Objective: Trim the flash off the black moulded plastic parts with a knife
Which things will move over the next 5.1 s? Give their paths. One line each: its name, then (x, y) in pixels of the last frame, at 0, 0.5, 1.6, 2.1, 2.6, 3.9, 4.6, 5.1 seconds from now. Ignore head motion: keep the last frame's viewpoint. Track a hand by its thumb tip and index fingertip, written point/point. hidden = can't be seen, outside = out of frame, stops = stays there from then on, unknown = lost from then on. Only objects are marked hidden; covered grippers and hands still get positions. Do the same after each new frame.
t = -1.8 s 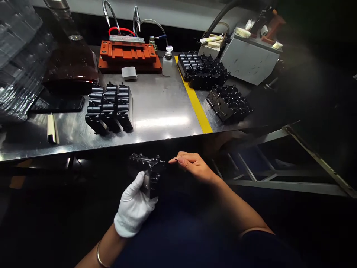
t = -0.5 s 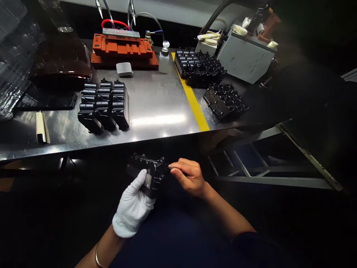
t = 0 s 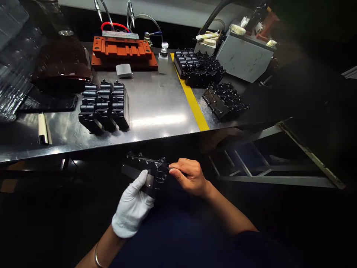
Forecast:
black moulded plastic part: (146, 172) (144, 172) (138, 171) (141, 172) (128, 169) (128, 168) (140, 169) (146, 171)
slim trimming knife: (170, 167) (170, 168) (172, 160) (169, 166) (170, 163) (174, 157) (200, 165) (197, 161)
left hand: (145, 175)/(147, 165) (146, 177)/(147, 165) (141, 179)/(136, 173) (143, 177)/(139, 169) (141, 173)/(140, 164) (150, 186)/(145, 172) (154, 174)/(157, 174) (157, 172)/(161, 167)
right hand: (170, 171)/(166, 172) (171, 172)/(166, 173) (176, 158)/(171, 163) (169, 170)/(165, 169) (174, 164)/(166, 168) (175, 162)/(170, 159) (175, 195)/(184, 194) (172, 180)/(182, 178)

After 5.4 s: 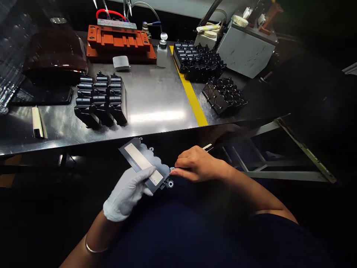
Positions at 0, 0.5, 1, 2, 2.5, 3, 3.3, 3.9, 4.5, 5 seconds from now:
black moulded plastic part: (145, 165) (144, 165) (147, 166) (143, 165) (149, 187) (152, 191) (152, 191) (154, 184) (156, 185) (156, 186)
slim trimming knife: (195, 156) (195, 155) (195, 158) (168, 149) (171, 168) (172, 175) (171, 174) (168, 163) (168, 169) (172, 174)
left hand: (156, 166)/(160, 161) (157, 165)/(159, 162) (157, 169)/(160, 164) (139, 156)/(142, 163) (150, 166)/(148, 173) (153, 169)/(149, 177) (153, 170)/(149, 178) (148, 170)/(146, 174) (149, 171)/(148, 175) (151, 169)/(148, 175)
right hand: (171, 173)/(183, 173) (171, 173)/(183, 172) (175, 180)/(185, 179) (167, 152)/(161, 153) (167, 168)/(158, 164) (169, 178)/(156, 169) (168, 176)/(156, 171) (169, 164)/(167, 171) (165, 170)/(166, 179) (174, 173)/(172, 181)

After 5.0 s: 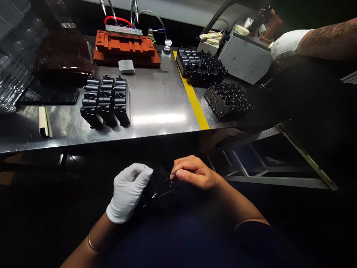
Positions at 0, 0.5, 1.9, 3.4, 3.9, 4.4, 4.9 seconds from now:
black moulded plastic part: (158, 188) (156, 186) (160, 190) (151, 179) (151, 179) (153, 178) (158, 179)
slim trimming knife: (174, 176) (176, 171) (179, 179) (182, 159) (183, 163) (177, 170) (183, 167)
left hand: (153, 170)/(150, 176) (150, 168)/(148, 174) (157, 173)/(153, 180) (147, 151)/(149, 162) (145, 153)/(149, 165) (146, 155)/(145, 165) (147, 157)/(145, 165)
right hand: (175, 175)/(173, 183) (171, 173)/(168, 180) (177, 201)/(179, 190) (167, 160)/(170, 164) (166, 166)/(168, 171) (169, 172)/(180, 182) (168, 202)/(183, 184)

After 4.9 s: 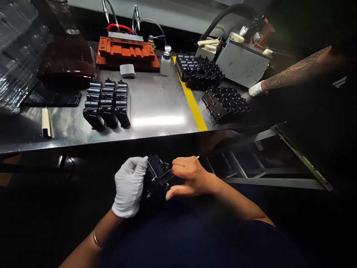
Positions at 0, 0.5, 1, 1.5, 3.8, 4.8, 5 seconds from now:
black moulded plastic part: (157, 177) (155, 133) (131, 101) stops
slim trimming knife: (182, 166) (172, 151) (160, 79) (188, 93) (179, 129) (180, 128) (183, 135)
black moulded plastic part: (205, 83) (205, 83) (205, 83) (192, 93) (157, 149) stops
left hand: (148, 156)/(145, 164) (139, 119)/(143, 122) (147, 125)/(144, 134) (148, 124)/(146, 132) (159, 149)/(155, 140) stops
right hand: (167, 199)/(181, 183) (159, 146)/(165, 128) (154, 82)/(159, 81) (182, 93)/(186, 90) (168, 127)/(172, 131) (168, 125)/(172, 130) (169, 134)/(173, 138)

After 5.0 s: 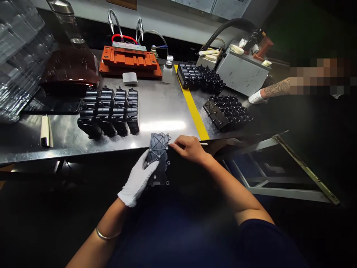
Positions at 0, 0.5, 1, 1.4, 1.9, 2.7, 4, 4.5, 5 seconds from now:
slim trimming knife: (184, 144) (184, 144) (185, 142) (186, 146) (184, 148) (184, 150) (160, 184) (167, 171) (188, 168)
black moulded plastic part: (158, 159) (157, 158) (157, 159) (158, 158) (158, 158) (158, 160) (138, 176) (139, 170) (140, 165)
left hand: (160, 160)/(155, 149) (160, 160)/(154, 148) (159, 160)/(154, 148) (159, 161)/(155, 148) (159, 160)/(154, 148) (159, 163)/(156, 150) (130, 173)/(132, 165) unknown
right hand: (170, 144)/(174, 147) (170, 146)/(175, 149) (169, 145)/(174, 147) (170, 145)/(174, 149) (171, 146)/(174, 149) (174, 146)/(175, 150) (154, 186)/(151, 183) (160, 172)/(158, 171) (169, 172)/(170, 154)

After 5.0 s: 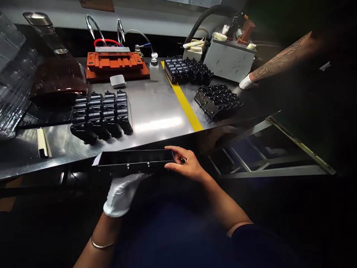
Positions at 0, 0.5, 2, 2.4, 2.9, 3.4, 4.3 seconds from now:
slim trimming knife: (182, 159) (163, 155) (170, 157) (171, 180) (169, 164) (179, 142) (174, 153)
black moulded plastic part: (136, 162) (114, 166) (100, 159) (139, 160) (149, 169) (147, 188) (140, 204)
left hand: (138, 172)/(139, 171) (127, 154)/(122, 150) (131, 165)/(128, 155) (136, 152)/(140, 154) (149, 160)/(149, 157) (150, 177)/(155, 171) (148, 184)/(160, 190)
right hand: (164, 165)/(164, 148) (160, 159)/(157, 155) (166, 157)/(163, 155) (167, 185)/(162, 182) (164, 169)/(161, 166) (172, 143)/(170, 143) (169, 157)/(166, 154)

